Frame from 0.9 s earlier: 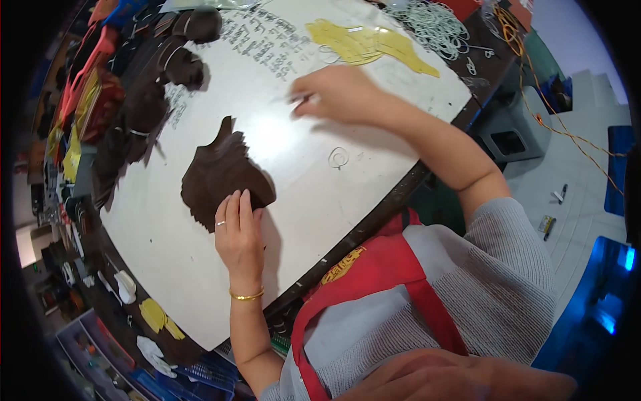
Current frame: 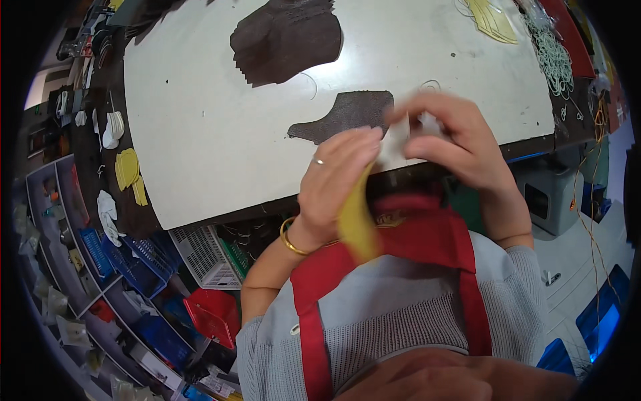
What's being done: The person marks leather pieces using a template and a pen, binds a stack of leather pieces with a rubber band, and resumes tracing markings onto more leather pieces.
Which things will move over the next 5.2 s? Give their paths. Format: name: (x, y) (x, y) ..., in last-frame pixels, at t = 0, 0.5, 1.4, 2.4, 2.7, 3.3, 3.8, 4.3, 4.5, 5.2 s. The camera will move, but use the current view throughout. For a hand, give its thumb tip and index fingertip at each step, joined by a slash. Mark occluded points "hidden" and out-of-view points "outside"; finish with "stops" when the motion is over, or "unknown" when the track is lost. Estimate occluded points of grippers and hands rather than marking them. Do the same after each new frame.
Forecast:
yellow slotted template: (357, 216) (362, 112) (363, 119) (357, 118) (357, 118) (357, 118) (357, 118) (357, 118) (357, 118) (354, 108)
thin white marking pen: (402, 54) (391, 76) (386, 92) (357, 81) (318, 102) (368, 107) (414, 81) (417, 102) (411, 151) (389, 73)
left hand: (371, 167)/(375, 140) (379, 189)/(368, 149) (370, 174)/(350, 141) (379, 171)/(371, 135) (383, 174)/(369, 140) (382, 174)/(374, 134) (377, 174)/(371, 132) (375, 174)/(370, 134) (373, 169)/(369, 133) (342, 143)/(350, 132)
right hand: (401, 156)/(398, 139) (376, 94)/(371, 88) (374, 99)/(371, 90) (329, 93)/(334, 91) (289, 129)/(305, 118) (339, 121)/(353, 111) (384, 87)/(400, 89) (387, 103)/(398, 101) (382, 147)/(390, 139) (394, 51)/(396, 45)

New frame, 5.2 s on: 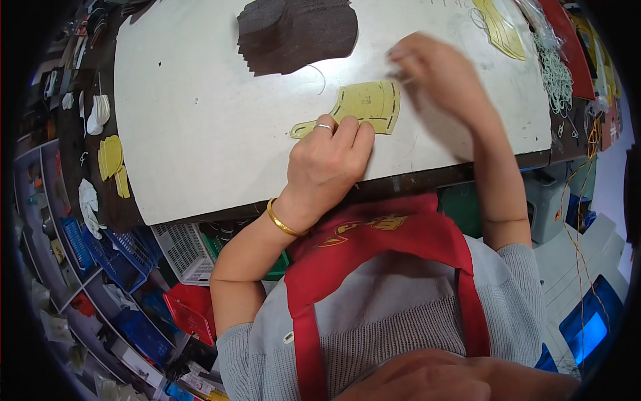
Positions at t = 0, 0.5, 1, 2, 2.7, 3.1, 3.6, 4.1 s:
yellow slotted template: (357, 107) (356, 111) (453, 34) (363, 119) stops
thin white marking pen: (401, 76) (383, 89) (514, 48) (416, 97) (354, 82) (364, 90) (419, 138) (418, 154)
left hand: (347, 143)/(357, 132) (349, 137)/(358, 127) (318, 111)/(333, 95) (329, 151)/(345, 129) (368, 165)/(375, 138) (369, 165)/(379, 142) (368, 166)/(377, 143) (362, 161)/(380, 142)
right hand: (409, 55)/(411, 49) (387, 103)/(389, 88) (485, 41)/(477, 33) (402, 106)/(402, 90) (327, 101)/(328, 99) (346, 97)/(360, 85) (389, 135)/(402, 130) (394, 144)/(389, 137)

